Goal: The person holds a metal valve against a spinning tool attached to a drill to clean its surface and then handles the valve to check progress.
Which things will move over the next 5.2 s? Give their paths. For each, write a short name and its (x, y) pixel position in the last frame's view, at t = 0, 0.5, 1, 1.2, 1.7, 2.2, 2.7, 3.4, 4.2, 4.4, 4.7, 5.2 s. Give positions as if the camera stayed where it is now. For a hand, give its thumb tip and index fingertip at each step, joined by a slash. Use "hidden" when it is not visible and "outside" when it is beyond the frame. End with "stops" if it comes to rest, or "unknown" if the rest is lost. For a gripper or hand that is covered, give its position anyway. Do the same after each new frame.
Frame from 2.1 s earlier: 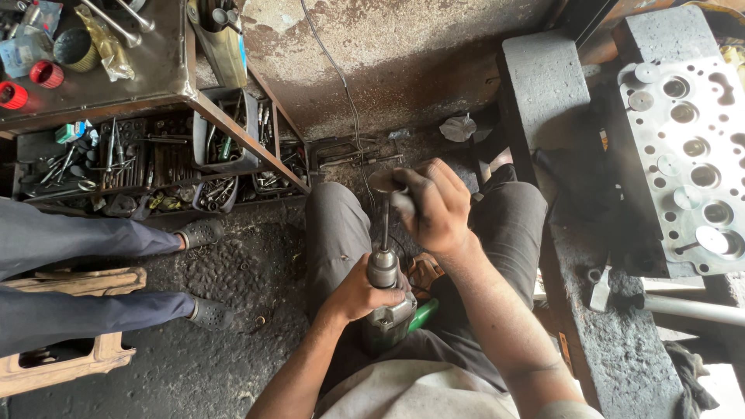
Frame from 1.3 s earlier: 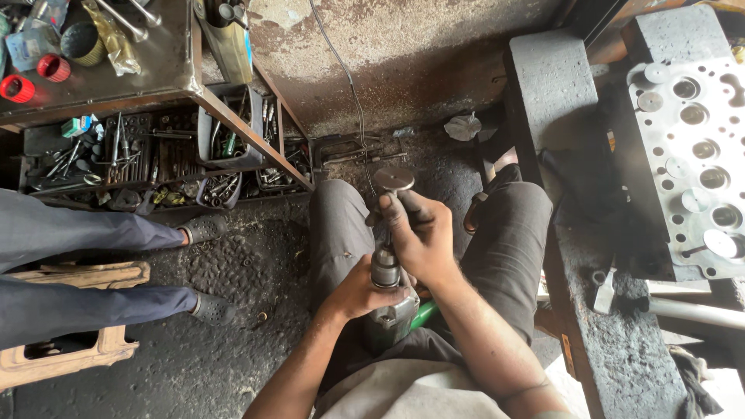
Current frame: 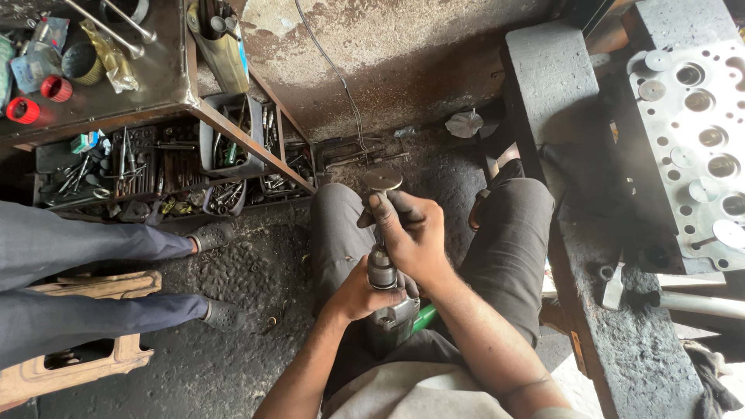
green and silver electric drill: (392, 318) (397, 317) (398, 322) (401, 327) (408, 324) (409, 326) (408, 328) (409, 330) (408, 328) (412, 330) (411, 328) (415, 333)
metal engine valve: (382, 193) (383, 194) (408, 224) (424, 245) (443, 293) (444, 301) (435, 295) (435, 298) (434, 297) (440, 304) (444, 301) (454, 314)
small dark piece of sandpaper: (365, 218) (367, 206) (407, 203) (422, 224) hidden hidden hidden (470, 302) (468, 312) (462, 311) (463, 288) (453, 288)
left hand: (404, 297)/(409, 292) (411, 295)/(412, 288) (412, 311)/(419, 305) (419, 322)/(422, 316) (421, 342)/(423, 328) (418, 340)/(423, 326) (419, 342)/(421, 328) (419, 343)/(422, 330) (419, 342)/(422, 330) (419, 344)/(425, 330) stops
right hand: (374, 200)/(366, 213) (386, 189)/(375, 185) (418, 207)/(414, 207) (434, 232)/(424, 224) (462, 280)/(434, 269) (453, 293)/(432, 288) (473, 293)/(443, 279) (459, 288)/(442, 268) (453, 295)/(461, 285) (441, 291)/(448, 284) (445, 275)/(435, 256) (454, 283)/(435, 275)

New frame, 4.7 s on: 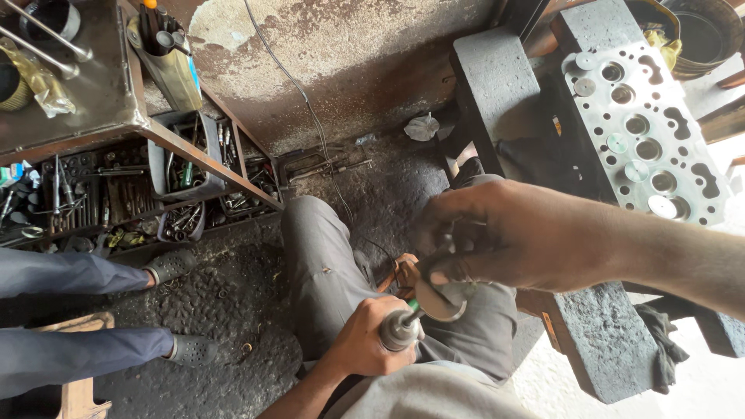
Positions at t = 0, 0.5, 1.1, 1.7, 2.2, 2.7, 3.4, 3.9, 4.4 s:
green and silver electric drill: (399, 334) (404, 338) (403, 336) (407, 333) (414, 327) (409, 334) (350, 321) (372, 328) (360, 336)
metal engine valve: (433, 304) (444, 316) (444, 313) (459, 315) (474, 303) (425, 324) (242, 240) (321, 240) (355, 241)
left hand: (410, 347)/(412, 335) (412, 351)/(412, 335) (414, 349)/(412, 333) (416, 344)/(413, 327) (424, 335)/(424, 321) (421, 351)/(429, 320) (332, 310)/(335, 299) (347, 321)/(360, 295) (325, 294)/(338, 271)
right hand: (431, 278)/(419, 260) (441, 285)/(421, 279) (458, 286)/(412, 274) (441, 312)/(432, 316) (444, 301)/(443, 291) (534, 176)/(533, 151) (403, 319)/(395, 311) (383, 297)/(368, 269) (336, 309)/(326, 279)

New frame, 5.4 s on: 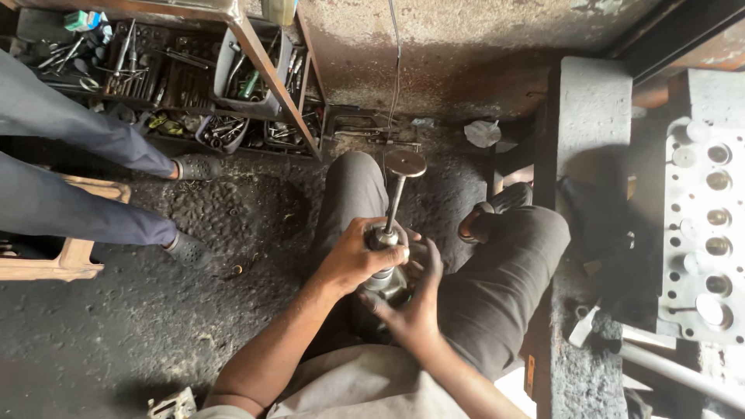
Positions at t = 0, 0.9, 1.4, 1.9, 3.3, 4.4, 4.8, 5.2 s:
green and silver electric drill: (384, 291) (380, 296) (380, 288) (383, 292) (430, 322) (416, 311) (410, 305) (403, 308)
metal engine valve: (399, 186) (397, 190) (403, 185) (397, 189) (603, 246) (555, 269) (493, 262) (449, 262)
left hand: (406, 256)/(406, 252) (412, 270)/(400, 261) (414, 249)/(403, 253) (404, 258)/(389, 240) (435, 347)/(450, 322) (418, 331)/(436, 312) (413, 325)/(417, 321) (412, 324)/(415, 313)
right hand: (365, 295)/(425, 241) (356, 310)/(371, 253) (361, 301)/(368, 270) (369, 308)/(376, 257) (616, 259)/(643, 220) (586, 273)/(608, 236) (506, 271)/(546, 244) (438, 292)/(473, 251)

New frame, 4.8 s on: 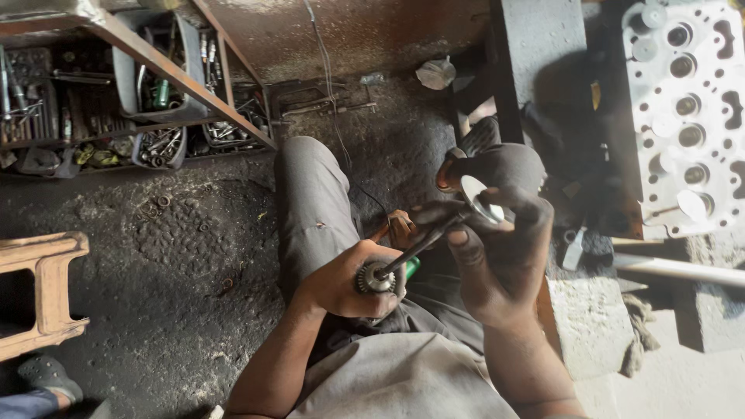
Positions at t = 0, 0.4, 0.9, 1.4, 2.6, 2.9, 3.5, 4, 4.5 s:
green and silver electric drill: (382, 285) (375, 290) (325, 269) (317, 271) (364, 210) (360, 214) (375, 234) (391, 241) (391, 278)
metal engine valve: (440, 230) (392, 243) (193, 169) (191, 199) (350, 100) (381, 108) (390, 90) (365, 76) (374, 128)
left hand: (388, 305)/(392, 299) (387, 304)/(388, 292) (266, 239)/(267, 234) (244, 260)/(246, 243) (355, 153)/(367, 163) (365, 161)/(374, 180) (359, 190)/(375, 196) (356, 187)/(375, 197) (377, 231)/(386, 231)
right hand: (455, 236)/(490, 197) (392, 274)/(409, 227) (396, 282)/(378, 268) (381, 272)/(366, 256) (392, 270)/(395, 258) (377, 290)/(376, 275) (571, 245)/(580, 233) (566, 240)/(568, 233) (470, 105)/(478, 95)

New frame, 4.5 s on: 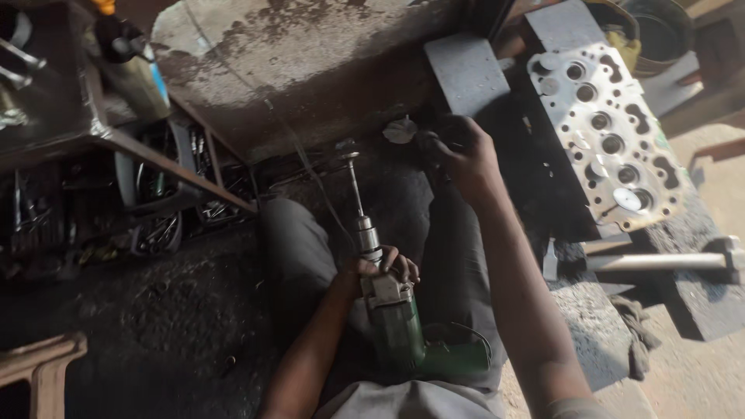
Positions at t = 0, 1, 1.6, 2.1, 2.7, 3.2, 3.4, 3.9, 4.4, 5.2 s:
green and silver electric drill: (392, 312) (402, 305) stops
metal engine valve: (353, 178) (377, 172) (376, 170) stops
small dark piece of sandpaper: (433, 151) (360, 164) stops
left hand: (372, 269)/(381, 268) (387, 256)/(401, 255) (387, 256)/(400, 255) (385, 254)/(399, 254) (387, 253)/(405, 247) (387, 254)/(404, 248) (386, 254)/(403, 248) (386, 254)/(400, 253) (386, 253)/(404, 247) (388, 252)/(406, 242)
right hand: (432, 144)/(438, 134) (359, 159)/(354, 160) (359, 156)/(357, 159) (359, 152)/(355, 160) (360, 152)/(357, 161) (360, 151)/(357, 161) (359, 151)/(356, 161) (360, 151)/(358, 158) stops

